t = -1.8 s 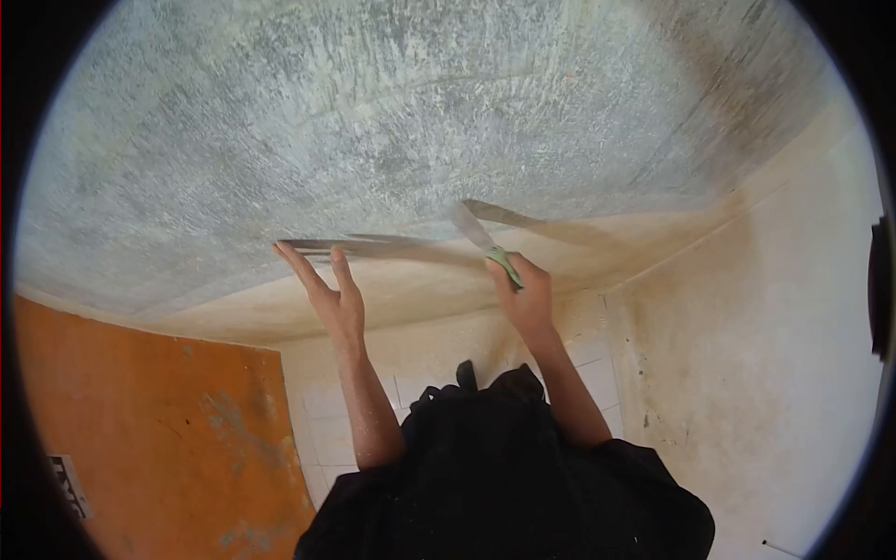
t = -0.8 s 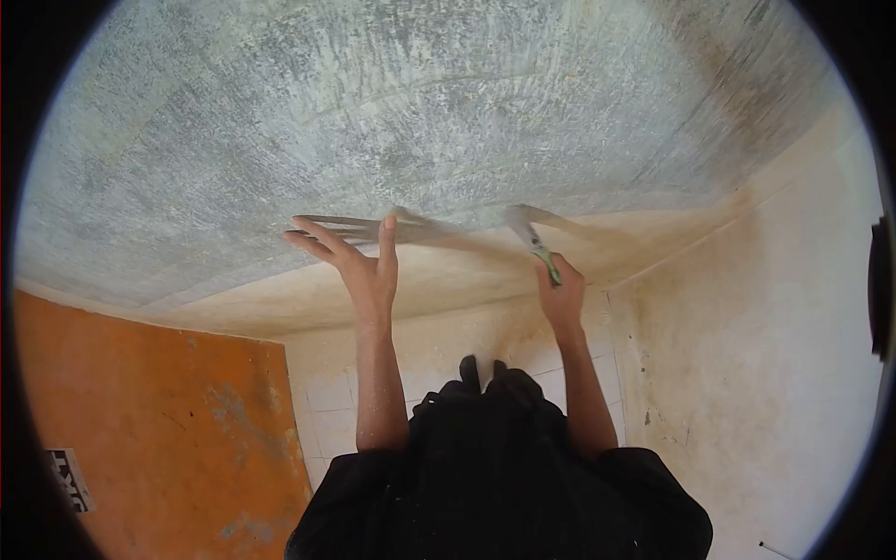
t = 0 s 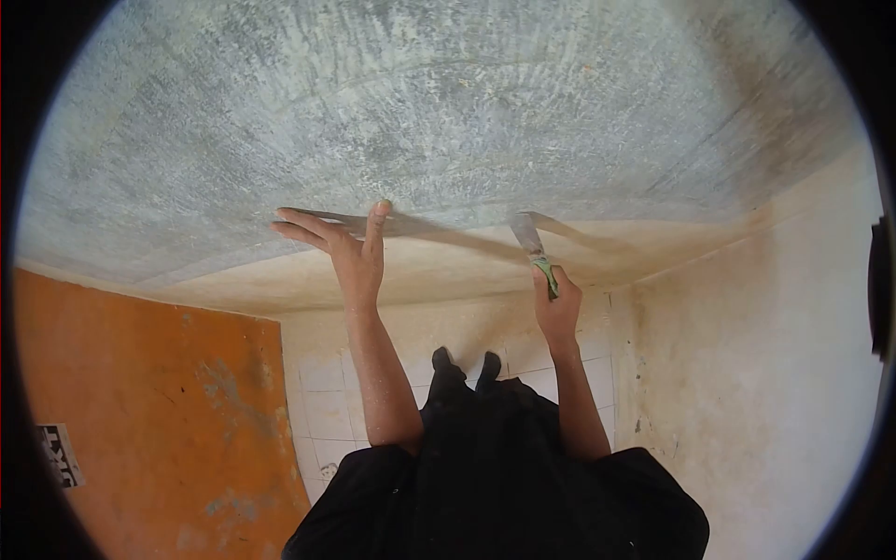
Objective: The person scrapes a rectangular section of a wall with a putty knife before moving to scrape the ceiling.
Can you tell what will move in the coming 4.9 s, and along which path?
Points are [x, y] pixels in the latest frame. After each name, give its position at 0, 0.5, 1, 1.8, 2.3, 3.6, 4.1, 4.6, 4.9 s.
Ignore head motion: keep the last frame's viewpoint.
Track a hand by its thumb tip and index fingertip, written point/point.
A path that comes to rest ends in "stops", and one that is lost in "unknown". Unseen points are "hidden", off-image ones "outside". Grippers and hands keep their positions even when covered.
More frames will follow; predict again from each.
green-handled putty knife: [538, 256] [534, 256] [520, 257] [515, 257] [512, 260] [509, 260] [510, 264] [513, 261] [514, 255]
right hand: [530, 265]/[534, 269] [527, 266]/[531, 271] [514, 271]/[515, 285] [508, 273]/[506, 288] stops

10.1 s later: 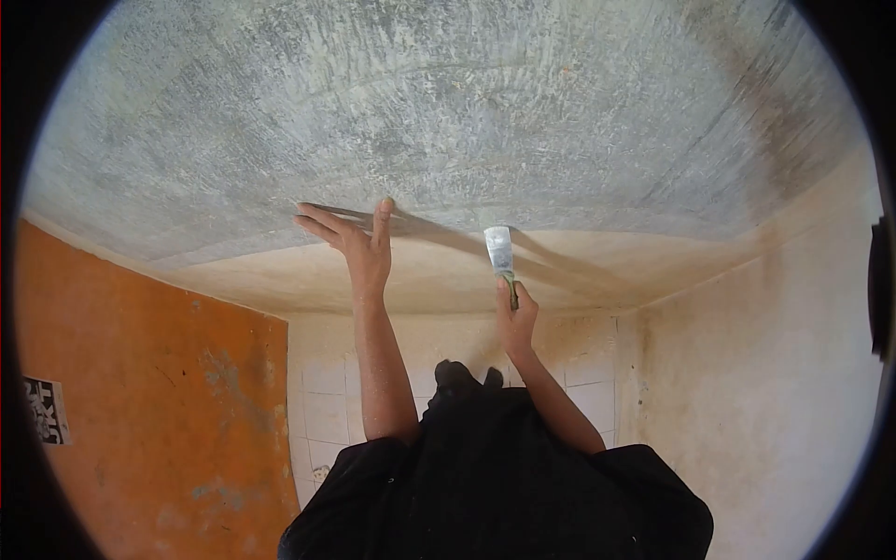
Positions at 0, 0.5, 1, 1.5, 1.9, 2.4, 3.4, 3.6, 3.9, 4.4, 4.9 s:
left hand: [390, 201]/[303, 208] [369, 190]/[278, 188] [353, 191]/[277, 177] [350, 203]/[280, 194] unknown
right hand: [499, 280]/[502, 295] [497, 276]/[496, 287] [489, 286]/[483, 304] [487, 280]/[482, 297] [490, 278]/[485, 298] [490, 278]/[486, 298] [488, 277]/[483, 298] [488, 277]/[483, 298] stops

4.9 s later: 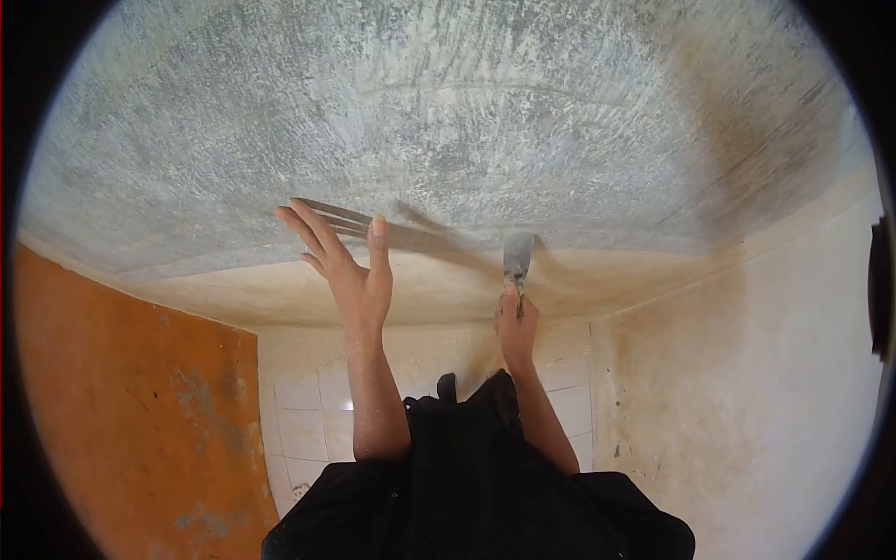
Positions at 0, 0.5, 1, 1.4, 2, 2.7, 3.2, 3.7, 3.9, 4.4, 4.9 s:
green-handled putty knife: [515, 277] [512, 282] [508, 284] [516, 280] [517, 281] [522, 289] [523, 282] [529, 277] [526, 279] [542, 281] [536, 278]
right hand: [510, 288]/[502, 310] [505, 292]/[497, 312] [503, 293]/[495, 314] [508, 292]/[504, 313] [507, 295]/[501, 314] [513, 301]/[508, 317] [515, 294]/[510, 304] [518, 290]/[513, 302] [517, 290]/[512, 301] [538, 297]/[541, 304] [539, 296]/[543, 294]

